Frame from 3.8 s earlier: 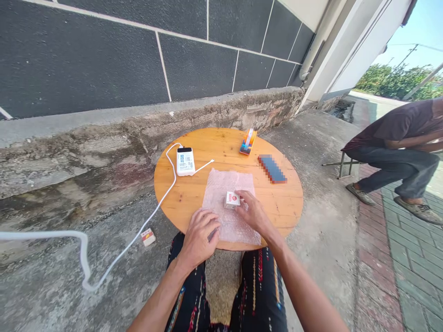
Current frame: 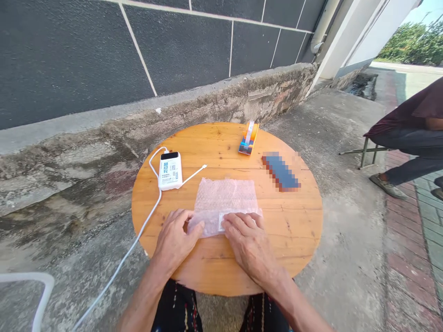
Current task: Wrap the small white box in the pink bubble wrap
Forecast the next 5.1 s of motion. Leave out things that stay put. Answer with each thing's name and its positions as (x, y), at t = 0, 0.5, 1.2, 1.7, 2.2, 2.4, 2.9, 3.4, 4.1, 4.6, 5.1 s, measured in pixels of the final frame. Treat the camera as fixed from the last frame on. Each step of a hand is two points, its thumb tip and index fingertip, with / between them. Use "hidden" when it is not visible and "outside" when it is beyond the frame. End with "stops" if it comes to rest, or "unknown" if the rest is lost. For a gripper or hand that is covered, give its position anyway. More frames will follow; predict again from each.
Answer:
pink bubble wrap sheet: (226, 207) (225, 205) (226, 205) (226, 203) (230, 201) (231, 200) (232, 200) (233, 199) (235, 202) (236, 201) (240, 206)
left hand: (201, 222)/(198, 222) (197, 223)/(194, 235) (203, 220)/(200, 220) (208, 219)/(207, 222) (211, 218)/(215, 219) (218, 218)/(219, 217) (215, 217)/(216, 221) (219, 228)/(221, 214) (220, 225)/(231, 220) (224, 227)/(233, 226) (222, 227)/(224, 235)
right hand: (230, 231)/(221, 226) (229, 230)/(220, 222) (230, 230)/(219, 222) (230, 229)/(220, 222) (230, 229)/(219, 222) (231, 230)/(218, 223) (229, 231)/(220, 225) (230, 230)/(222, 227) (234, 230)/(228, 222) (236, 230)/(227, 215) (273, 248)/(269, 242)

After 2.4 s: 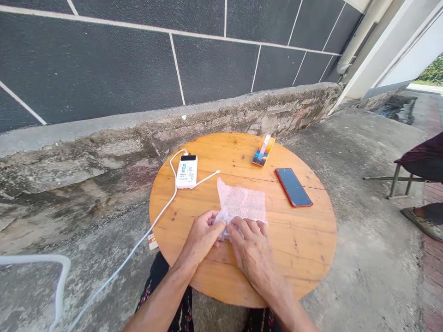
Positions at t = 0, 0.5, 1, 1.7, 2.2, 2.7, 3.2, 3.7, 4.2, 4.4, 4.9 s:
pink bubble wrap sheet: (239, 207) (241, 207) (242, 206) (242, 209) (243, 208) (247, 214) (246, 215) (245, 215) (244, 216) (244, 215) (244, 213)
left hand: (225, 222)/(226, 222) (222, 221)/(223, 224) (225, 231)/(228, 219) (226, 228)/(237, 226) (230, 231)/(239, 232) (228, 231)/(229, 240) (229, 231)/(228, 240) (228, 230)/(227, 240) (229, 231)/(228, 240) stops
right hand: (236, 235)/(225, 227) (234, 236)/(226, 229) (235, 235)/(228, 231) (239, 237)/(234, 227) (241, 237)/(234, 220) (277, 261)/(273, 256) (261, 233)/(262, 237) (258, 235)/(263, 241) (255, 234)/(255, 240) (254, 232)/(258, 239) (254, 233)/(256, 236)

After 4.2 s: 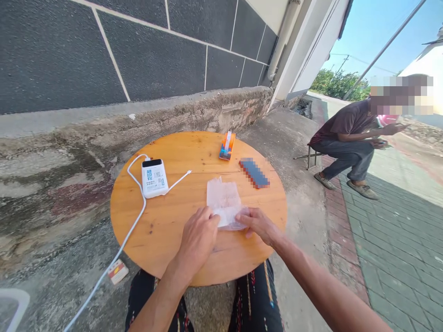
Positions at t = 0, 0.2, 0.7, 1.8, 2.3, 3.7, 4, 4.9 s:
right hand: (236, 216)/(237, 221) (235, 214)/(238, 220) (234, 216)/(237, 218) (225, 216)/(222, 217) (229, 223)/(223, 206) (235, 209)/(226, 199) (230, 195)/(219, 192) (228, 194)/(224, 199)

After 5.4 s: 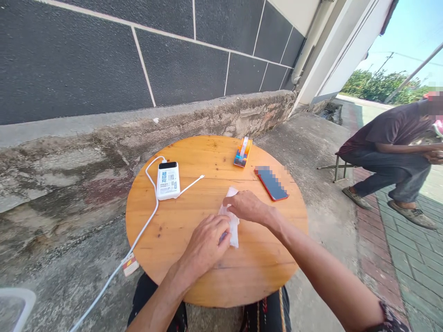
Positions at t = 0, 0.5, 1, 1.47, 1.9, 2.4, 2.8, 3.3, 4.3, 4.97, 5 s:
left hand: (225, 233)/(228, 238) (224, 233)/(228, 236) (224, 233)/(229, 236) (230, 240)/(232, 246) stops
right hand: (233, 205)/(229, 207) (236, 208)/(231, 207) (242, 217)/(235, 210) (238, 255)/(232, 230) (241, 210)/(236, 212) (231, 210)/(234, 218) (230, 212)/(234, 219) (233, 206)/(236, 214) (238, 227)/(230, 230) (240, 247)/(232, 227) (240, 250)/(233, 228)

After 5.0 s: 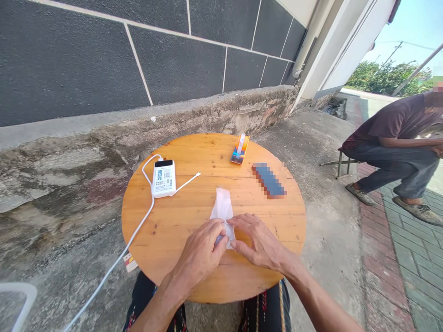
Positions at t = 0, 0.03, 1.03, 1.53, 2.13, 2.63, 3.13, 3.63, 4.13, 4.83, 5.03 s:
pink bubble wrap sheet: (223, 216) (224, 216) (225, 232) (224, 230) (221, 230) (223, 231) (224, 231) (223, 229) stops
left hand: (224, 237)/(225, 242) (224, 237)/(225, 241) (226, 229)/(224, 240) (222, 249)/(229, 230) (209, 222)/(215, 222) (214, 218)/(215, 221) (212, 216)/(214, 223) (207, 213)/(211, 222) (213, 215)/(216, 221) (212, 219)/(212, 224) (211, 219)/(210, 223)
right hand: (233, 244)/(226, 224) (233, 248)/(227, 225) (231, 246)/(227, 240) (230, 239)/(224, 232) (228, 251)/(224, 232) (228, 252)/(226, 232) (229, 252)/(226, 231) (230, 252)/(226, 232) (230, 251)/(225, 233) (230, 252)/(225, 234) (227, 248)/(228, 237)

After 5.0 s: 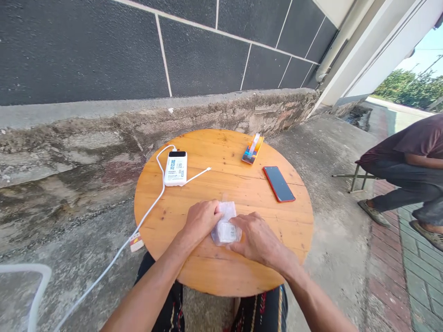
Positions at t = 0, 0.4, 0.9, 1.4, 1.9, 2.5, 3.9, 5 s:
small white box: (227, 233) (226, 221) (228, 217) (222, 232) (222, 228) (219, 234) stops
pink bubble wrap sheet: (226, 224) (224, 219) (228, 215) (223, 230) (222, 226) (220, 233) stops
left hand: (217, 214)/(216, 217) (212, 207)/(215, 211) (223, 215)/(224, 207) (216, 229)/(217, 219) (217, 227)/(218, 218) (214, 238)/(218, 230) (215, 236)/(220, 231) (215, 237)/(220, 234)
right hand: (231, 244)/(233, 233) (227, 225)/(231, 223) (228, 212)/(232, 210) (229, 224)/(226, 224) (226, 240)/(225, 222) (222, 247)/(223, 230) (231, 213)/(229, 216) (228, 212)/(224, 206)

